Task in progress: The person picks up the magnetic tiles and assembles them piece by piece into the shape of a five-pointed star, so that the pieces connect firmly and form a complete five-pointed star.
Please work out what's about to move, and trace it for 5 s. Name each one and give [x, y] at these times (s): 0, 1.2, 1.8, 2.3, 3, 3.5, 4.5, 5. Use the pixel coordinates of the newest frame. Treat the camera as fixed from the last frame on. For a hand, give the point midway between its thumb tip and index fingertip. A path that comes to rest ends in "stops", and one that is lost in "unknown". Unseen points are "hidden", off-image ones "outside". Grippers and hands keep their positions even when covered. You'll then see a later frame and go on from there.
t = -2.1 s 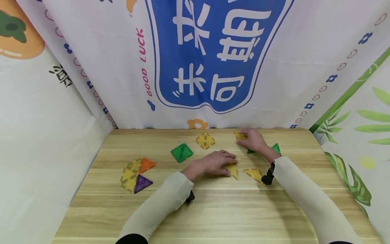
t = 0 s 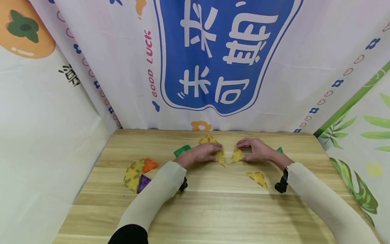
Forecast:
green triangular magnetic tile: hidden hidden [292, 179] [292, 179] [291, 177] [294, 179] [299, 182] [299, 184]
left hand: [215, 155] [218, 153] [230, 165] [245, 176] [253, 182] [251, 181] [252, 183] [253, 185]
right hand: [233, 153] [226, 154] [243, 155] [266, 165] [283, 178] [287, 178] [290, 183] [289, 184]

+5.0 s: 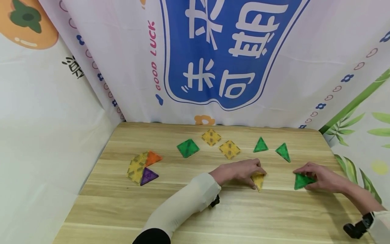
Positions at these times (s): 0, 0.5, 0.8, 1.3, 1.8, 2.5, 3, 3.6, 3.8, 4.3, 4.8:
green triangular magnetic tile: [302, 181] [298, 179] [293, 177] [284, 178] [279, 178] [275, 178] [271, 182] stops
left hand: [256, 181] [254, 179] [255, 178] [257, 177] [257, 177] [257, 178] [257, 177] [257, 159] [256, 159] [252, 158] [250, 159]
right hand: [292, 180] [291, 180] [287, 177] [280, 179] [274, 180] [269, 180] [268, 178] [278, 154] [275, 154] [273, 156] [276, 161]

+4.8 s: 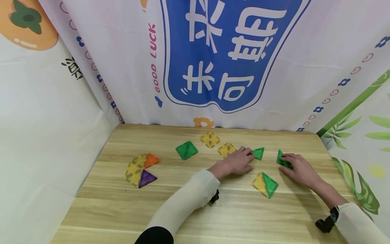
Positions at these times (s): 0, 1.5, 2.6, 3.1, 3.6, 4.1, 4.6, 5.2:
green triangular magnetic tile: [259, 153] [257, 161] [255, 160] stops
green triangular magnetic tile: [283, 160] [285, 165] [284, 166] [279, 167] [271, 165] [268, 162] [264, 159] [264, 158]
right hand: [275, 163] [279, 168] [282, 167] [275, 166] [267, 163] [262, 161] [259, 158] [258, 158]

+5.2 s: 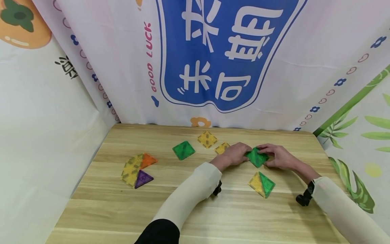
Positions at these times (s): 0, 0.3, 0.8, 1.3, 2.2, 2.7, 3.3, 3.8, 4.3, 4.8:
yellow, orange and purple tile assembly: [138, 170] [138, 170] [138, 170] [138, 170] [138, 170] [139, 170] [141, 173] [156, 184] [180, 188] [205, 186]
left hand: [245, 157] [241, 156] [213, 152] [181, 154] [141, 158] [138, 160] [140, 166] [153, 174] [172, 179] [190, 180]
right hand: [255, 158] [254, 156] [236, 165] [201, 188] [152, 202] [138, 203] [140, 203] [160, 212] [186, 209] [208, 191]

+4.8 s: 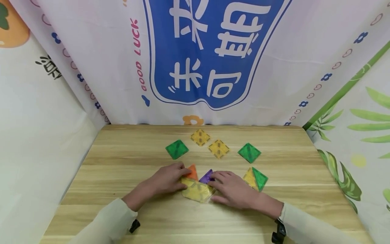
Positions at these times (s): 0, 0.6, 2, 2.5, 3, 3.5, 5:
yellow, orange and purple tile assembly: [199, 184] [204, 178] stops
left hand: [184, 179] [187, 173] [188, 176] [190, 175] [189, 173] [192, 174] [197, 178]
right hand: [203, 189] [210, 175] [206, 177] [206, 177] [208, 174] [207, 175] [201, 176]

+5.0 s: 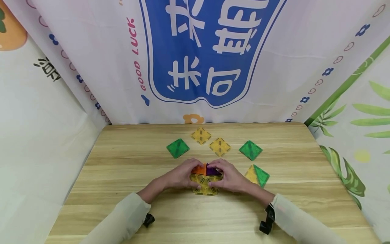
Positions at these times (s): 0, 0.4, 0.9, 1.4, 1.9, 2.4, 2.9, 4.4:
left hand: [198, 177] [185, 164] [167, 148] [168, 149] [169, 150] stops
right hand: [202, 174] [197, 157] [186, 150] [183, 149] stops

